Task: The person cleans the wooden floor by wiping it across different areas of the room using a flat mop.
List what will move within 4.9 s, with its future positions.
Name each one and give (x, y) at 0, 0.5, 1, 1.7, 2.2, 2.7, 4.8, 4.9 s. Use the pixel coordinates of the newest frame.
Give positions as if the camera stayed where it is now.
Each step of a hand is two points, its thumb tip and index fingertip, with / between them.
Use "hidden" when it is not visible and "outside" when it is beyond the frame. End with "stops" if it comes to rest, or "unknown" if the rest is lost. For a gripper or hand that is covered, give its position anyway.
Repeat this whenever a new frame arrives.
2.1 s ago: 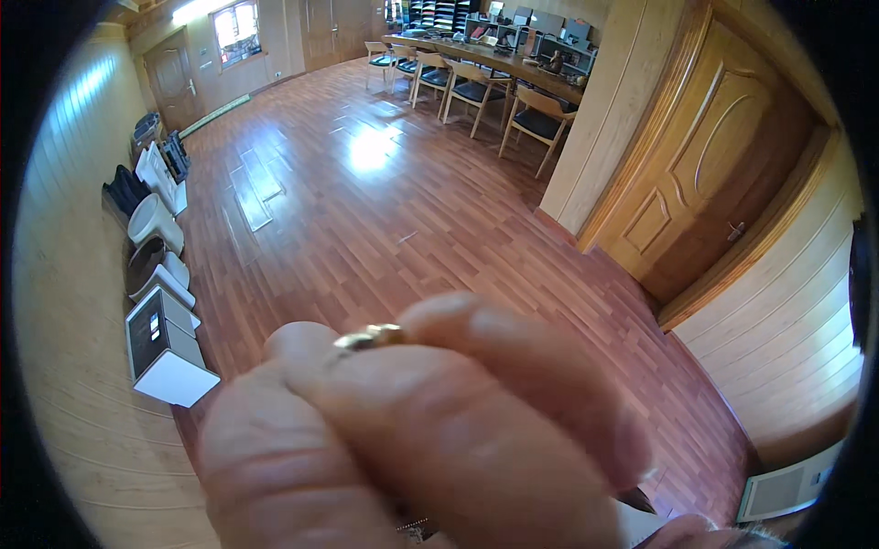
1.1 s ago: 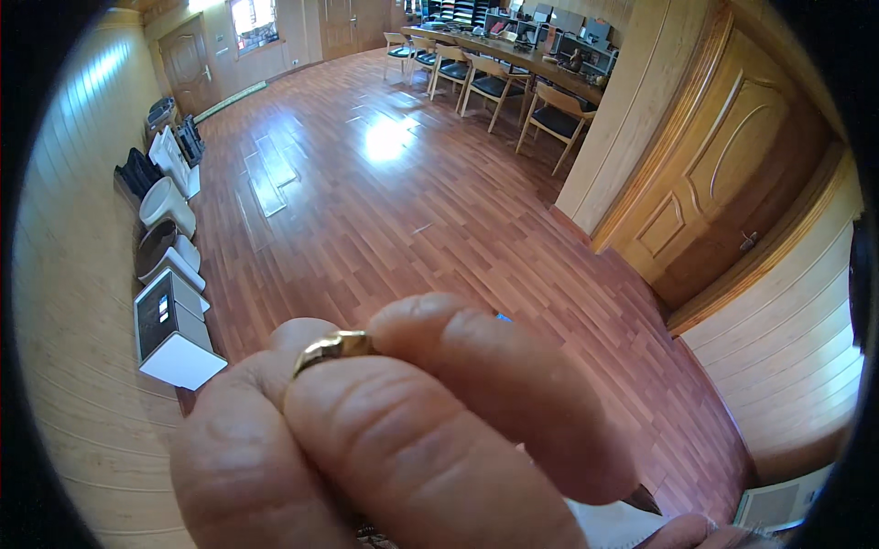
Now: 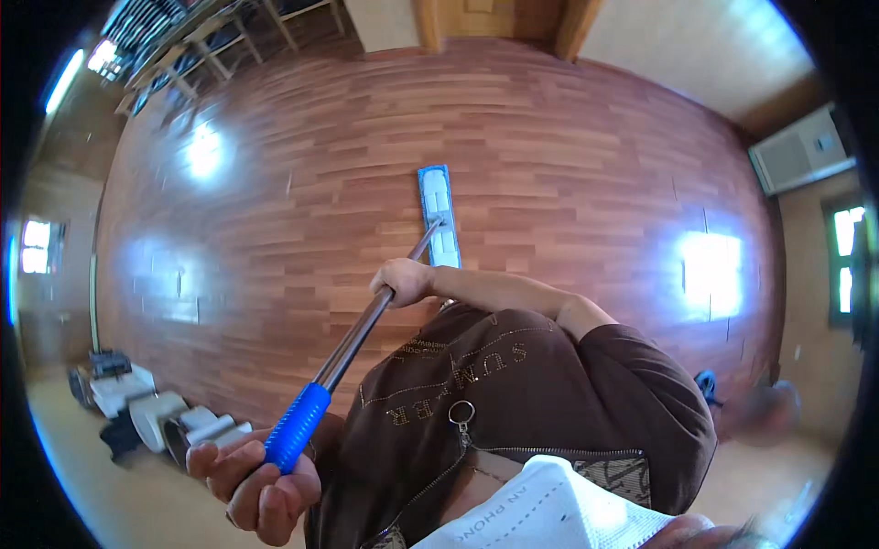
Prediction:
blue flat mop with metal handle: (419, 250) (536, 240) (644, 302) (671, 286) (618, 200) (584, 151) (655, 112) (651, 109)
left hand: (276, 494)/(266, 479) (482, 272)/(457, 249) (654, 318)/(658, 297) (685, 307)/(696, 296) (697, 285)/(697, 257) (699, 207)/(693, 173) (692, 122)/(693, 117) (693, 120)/(694, 116)
right hand: (389, 303)/(394, 295) (514, 245)/(520, 243) (618, 306)/(618, 297) (640, 287)/(641, 282) (564, 216)/(563, 208) (524, 190)/(516, 182) (630, 124)/(628, 120) (627, 122)/(626, 118)

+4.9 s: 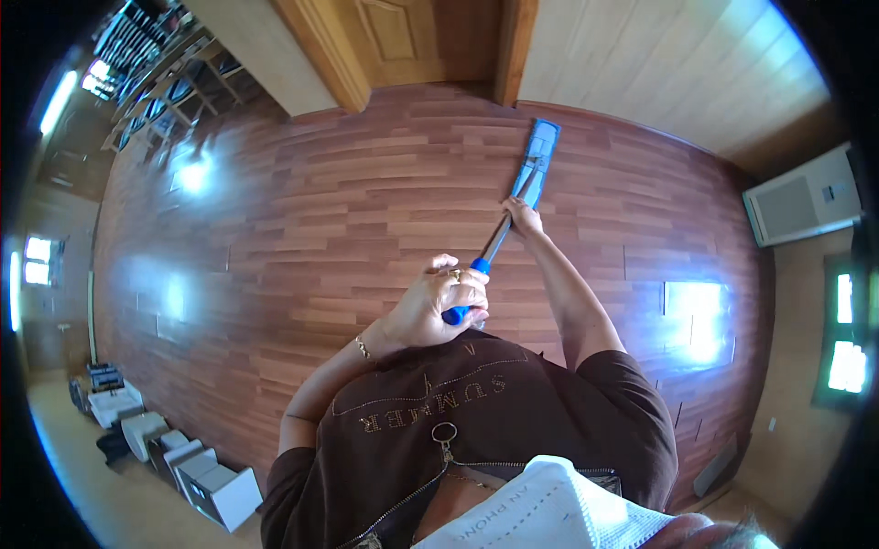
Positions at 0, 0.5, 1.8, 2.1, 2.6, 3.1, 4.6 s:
blue flat mop with metal handle: (503, 229) (372, 270) (344, 332) (429, 291) (498, 272) (400, 211) (258, 101)
left hand: (488, 314)/(486, 310) (384, 364)/(373, 369) (325, 504)/(298, 488) (356, 442)/(342, 424) (418, 342)/(416, 333) (296, 268)/(290, 262) (304, 127)/(286, 105)
right hand: (510, 218)/(509, 211) (374, 266)/(379, 254) (365, 327)/(368, 318) (443, 291)/(447, 279) (514, 270)/(518, 268) (434, 223)/(442, 217) (300, 93)/(299, 88)

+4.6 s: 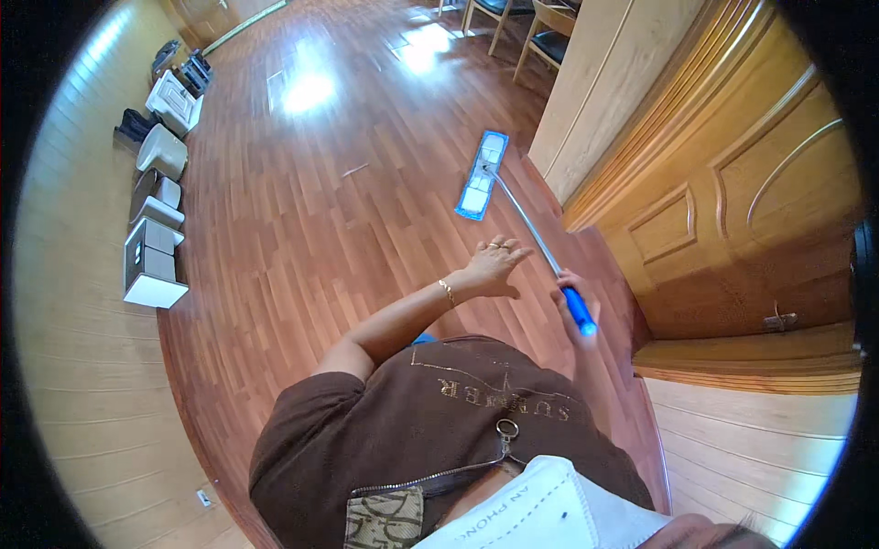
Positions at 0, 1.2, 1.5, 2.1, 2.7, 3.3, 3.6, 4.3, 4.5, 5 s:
blue flat mop with metal handle: (526, 222) (458, 177) (388, 158) (334, 201) (420, 273) (455, 439) (434, 467) (517, 423) (501, 419) (521, 431)
left hand: (517, 300)/(536, 252) (477, 207)/(476, 202) (406, 179)/(403, 176) (356, 216)/(348, 218) (447, 282)/(431, 273) (471, 436)/(470, 429) (443, 464)/(447, 462) (511, 403)/(509, 402) (508, 392)/(498, 390) (500, 392)/(491, 390)
right hand: (557, 293)/(564, 286) (455, 217)/(477, 210) (385, 183)/(397, 181) (351, 220)/(358, 217) (377, 405)/(402, 388) outside outside (556, 530)/(551, 522) (548, 508)/(546, 505) (588, 506)/(587, 507)

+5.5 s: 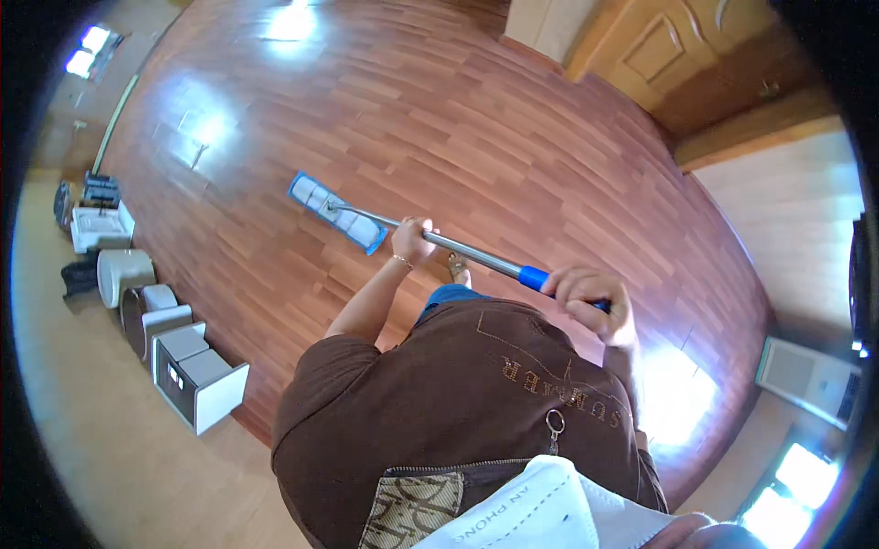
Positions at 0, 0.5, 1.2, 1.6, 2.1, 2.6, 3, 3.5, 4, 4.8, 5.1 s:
blue flat mop with metal handle: (435, 239) (388, 179) (336, 187) (402, 202) (446, 198) (496, 177) (615, 79) hidden hidden hidden (500, 71)
left hand: (438, 230)/(426, 234) (427, 203)/(414, 195) (377, 223)/(381, 223) (428, 222)/(427, 221) (455, 196)/(444, 199) (470, 186)/(461, 191) (552, 110)/(552, 112) outside unknown
right hand: (566, 310)/(569, 316) (359, 299)/(367, 298) (169, 300)/(210, 278) (418, 332)/(435, 304) (517, 242)/(516, 237) (604, 201)/(599, 197) (733, 83)/(728, 82) unknown

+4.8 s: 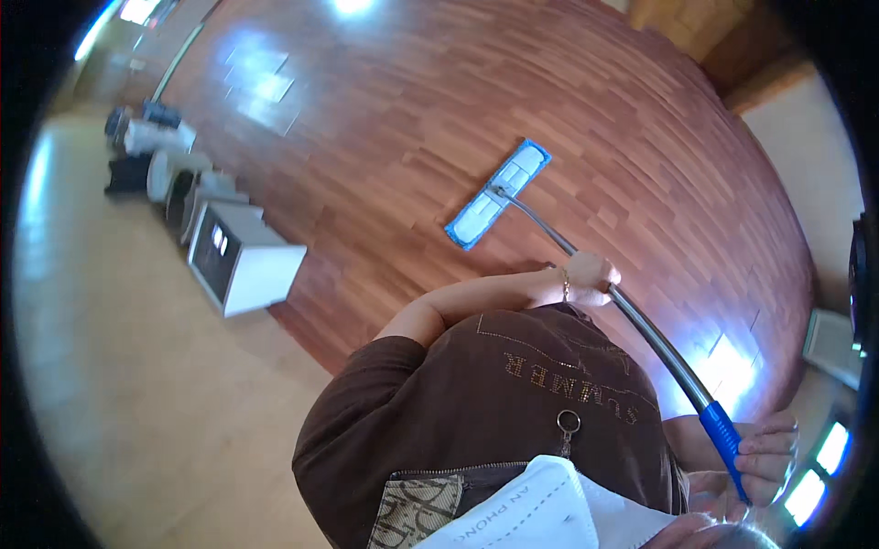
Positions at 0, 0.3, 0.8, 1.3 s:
blue flat mop with metal handle: (615, 294) (558, 257) (644, 217) hidden
left hand: (605, 295)/(602, 291) (558, 250)/(550, 253) (612, 215)/(607, 221) (784, 107)/(786, 119)
right hand: (721, 519)/(742, 478) (643, 323)/(643, 304) (749, 231)/(741, 217) unknown

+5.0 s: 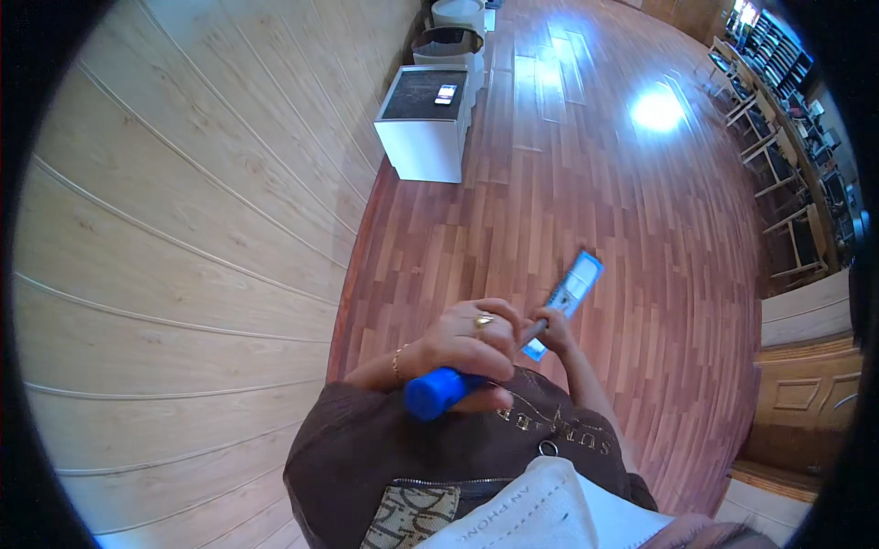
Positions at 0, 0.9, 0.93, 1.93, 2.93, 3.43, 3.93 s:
blue flat mop with metal handle: (537, 327) (574, 501) (572, 504) (547, 505) (505, 462) (650, 478) (636, 538)
left hand: (510, 412)/(507, 379) (599, 533)/(597, 526) (595, 535)/(594, 528) outside outside (629, 534)/(644, 519) (641, 543)/(650, 541)
right hand: (529, 324)/(538, 324) (569, 477)/(563, 480) (568, 479)/(562, 482) (543, 460)/(550, 458) (497, 419)/(498, 414) (625, 450)/(626, 447) (620, 514)/(622, 517)

